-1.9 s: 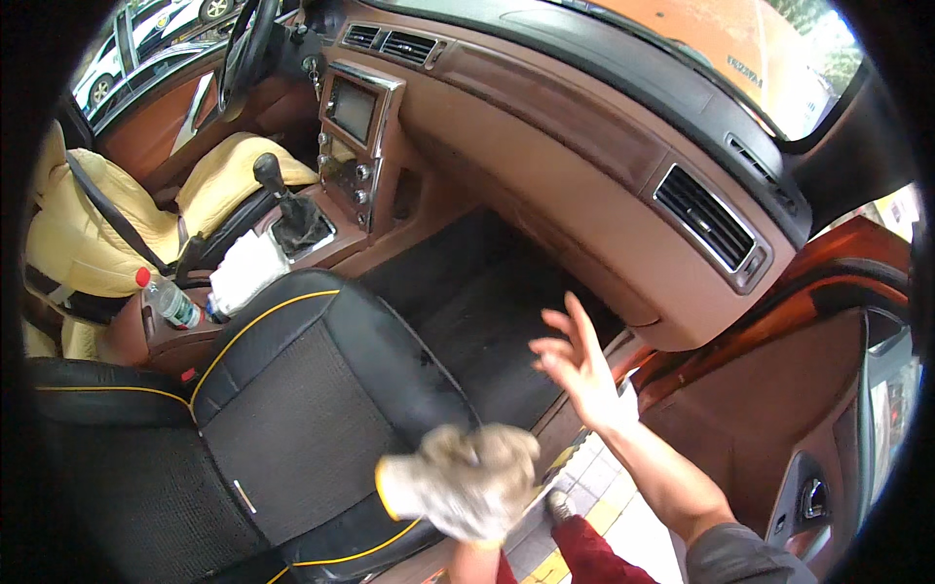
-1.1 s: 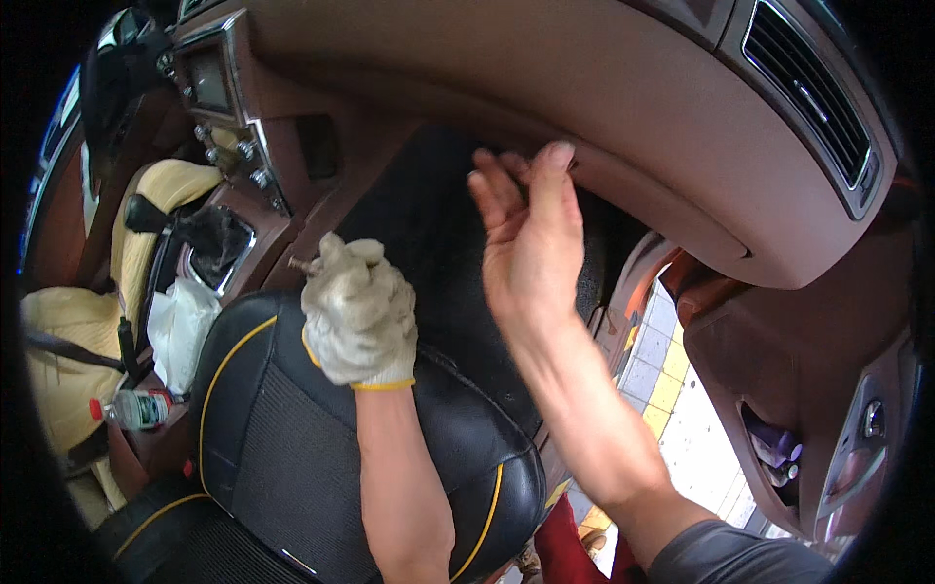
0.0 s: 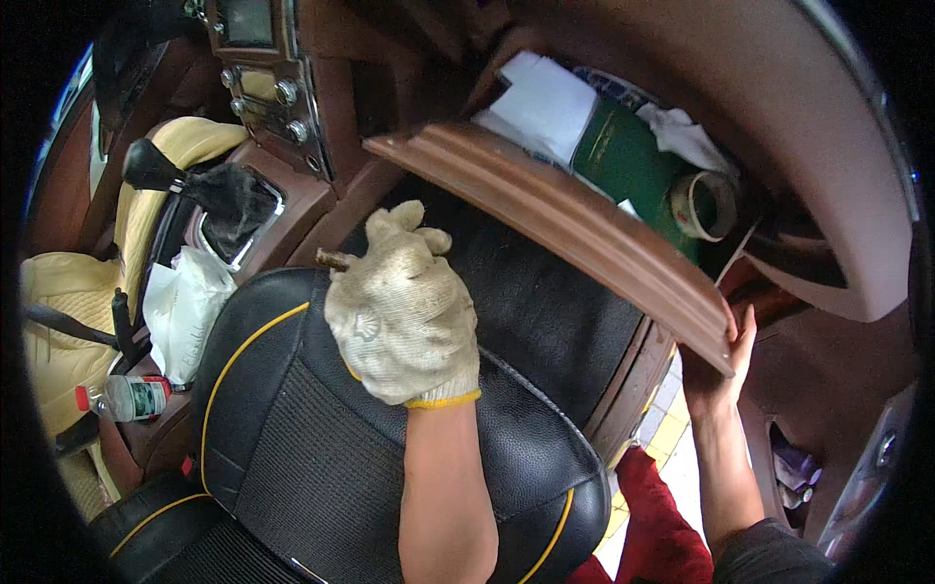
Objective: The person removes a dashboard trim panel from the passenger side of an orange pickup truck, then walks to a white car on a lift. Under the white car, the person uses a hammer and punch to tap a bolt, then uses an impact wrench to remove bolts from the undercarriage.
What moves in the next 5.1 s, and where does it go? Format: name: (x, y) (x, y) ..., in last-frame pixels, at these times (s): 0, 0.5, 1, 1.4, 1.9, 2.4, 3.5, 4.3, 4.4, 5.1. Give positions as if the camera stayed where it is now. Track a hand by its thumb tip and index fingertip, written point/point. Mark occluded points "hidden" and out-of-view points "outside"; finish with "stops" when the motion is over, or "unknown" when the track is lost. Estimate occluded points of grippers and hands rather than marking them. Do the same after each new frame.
brown glove box: (570, 226) (567, 213) (587, 227) (593, 229) (567, 219) (549, 206) (513, 184) (529, 188) (534, 188) (589, 203)
spark plug: (336, 260) (320, 131) (326, 134) (329, 135) hidden hidden hidden (332, 145) (333, 144) hidden
white work glove with yellow cuff: (406, 226) (387, 124) (402, 130) (405, 131) (378, 135) (374, 135) (369, 136) hidden hidden (426, 493)
left hand: (421, 243)/(414, 229) (353, 112)/(396, 136) (372, 125)/(398, 141) (379, 126)/(396, 137) (362, 159)/(350, 117) (380, 163)/(363, 119) (363, 157)/(339, 117) (388, 153)/(376, 142) (386, 153)/(376, 143) (388, 507)/(399, 522)
right hand: (750, 310)/(709, 294) (712, 230)/(705, 239) (733, 250)/(717, 262) (731, 258)/(720, 271) (720, 263)/(726, 272) (773, 328)/(830, 271) (778, 329)/(821, 267) (559, 441)/(550, 429) (550, 450)/(543, 440) (617, 298)/(620, 313)

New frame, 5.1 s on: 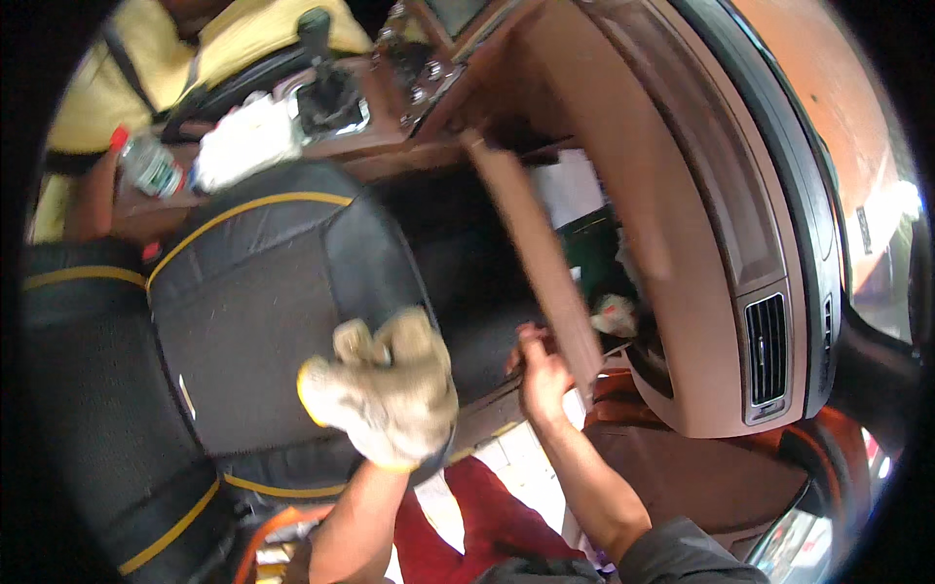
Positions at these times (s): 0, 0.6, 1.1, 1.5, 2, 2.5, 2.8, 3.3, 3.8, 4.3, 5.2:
white work glove with yellow cuff: (383, 343) (462, 556) outside outside outside outside outside outside hidden hidden hidden
left hand: (353, 341)/(354, 353) (467, 565)/(462, 561) outside unknown
right hand: (528, 327)/(523, 338) (508, 431)/(506, 428) (437, 540)/(432, 537) (465, 520)/(462, 516) (469, 485)/(473, 484) (439, 551)/(439, 545) outside outside unknown

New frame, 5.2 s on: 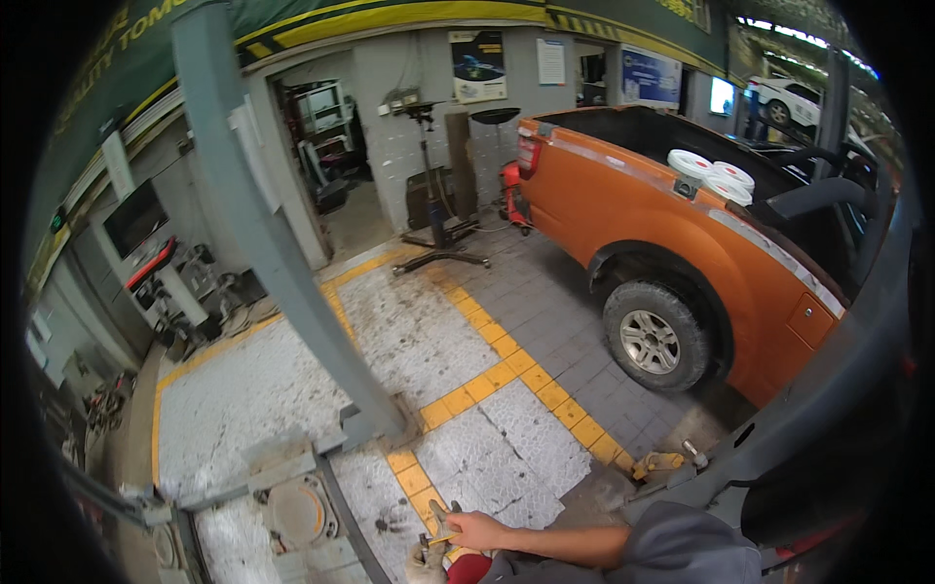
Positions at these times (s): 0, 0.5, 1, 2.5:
white work glove with yellow cuff: (443, 521) (443, 351) hidden hidden
left hand: (440, 544)/(425, 535) (422, 349)/(423, 356) (477, 254)/(474, 259) (483, 142)/(485, 143)
right hand: (448, 537)/(458, 529) (440, 357)/(445, 365) (464, 245)/(458, 248) (532, 118)/(542, 117)

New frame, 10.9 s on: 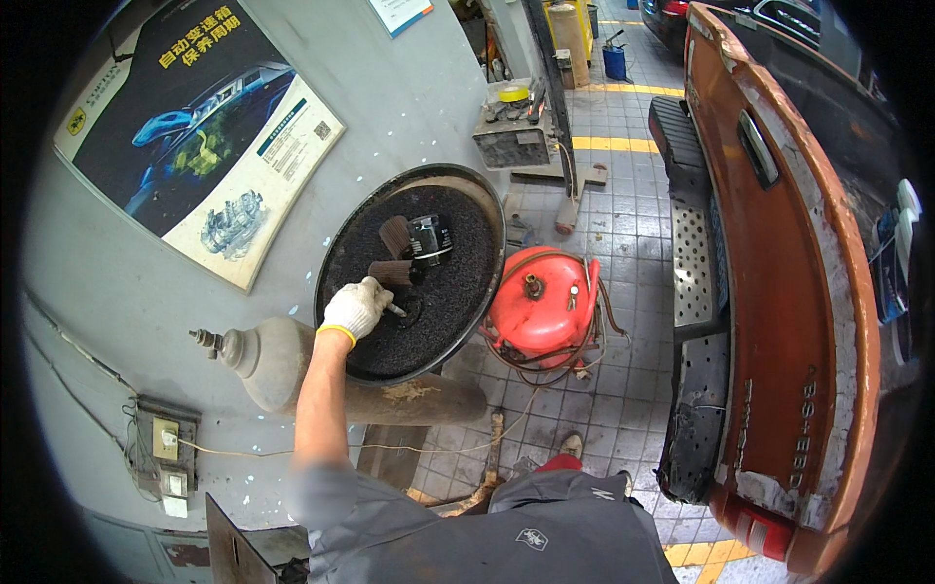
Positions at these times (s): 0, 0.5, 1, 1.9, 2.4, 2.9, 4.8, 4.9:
spark plug: (393, 308) (410, 303) (413, 275) hidden hidden hidden hidden hidden
left hand: (386, 295)/(375, 295) (399, 300)/(408, 296) (385, 288)/(383, 282) unknown

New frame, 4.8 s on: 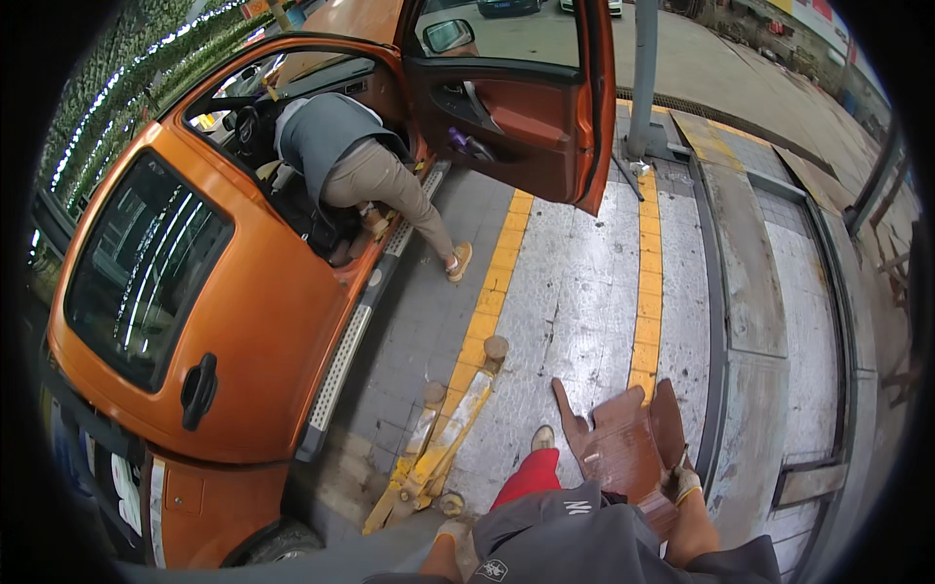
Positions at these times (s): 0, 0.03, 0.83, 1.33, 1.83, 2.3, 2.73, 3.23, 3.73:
spark plug: (682, 458) (683, 455) (703, 283) (695, 197) (650, 146) (617, 114) (593, 94) (631, 107) (573, 72)
left hand: (468, 536)/(467, 526) (469, 528)/(468, 519) (543, 345)/(534, 355) (579, 233)/(572, 243) (602, 226)/(595, 235) (634, 191)/(631, 200) (613, 187)/(611, 191) (517, 97)/(514, 104) (531, 94)/(530, 102)
right hand: (678, 467)/(677, 467) (679, 461)/(677, 462) (716, 316)/(719, 318) (697, 189)/(694, 190) (709, 232)/(712, 235) (657, 126)/(652, 131) (598, 93)/(597, 98) (627, 111)/(628, 109) (574, 75)/(575, 73)

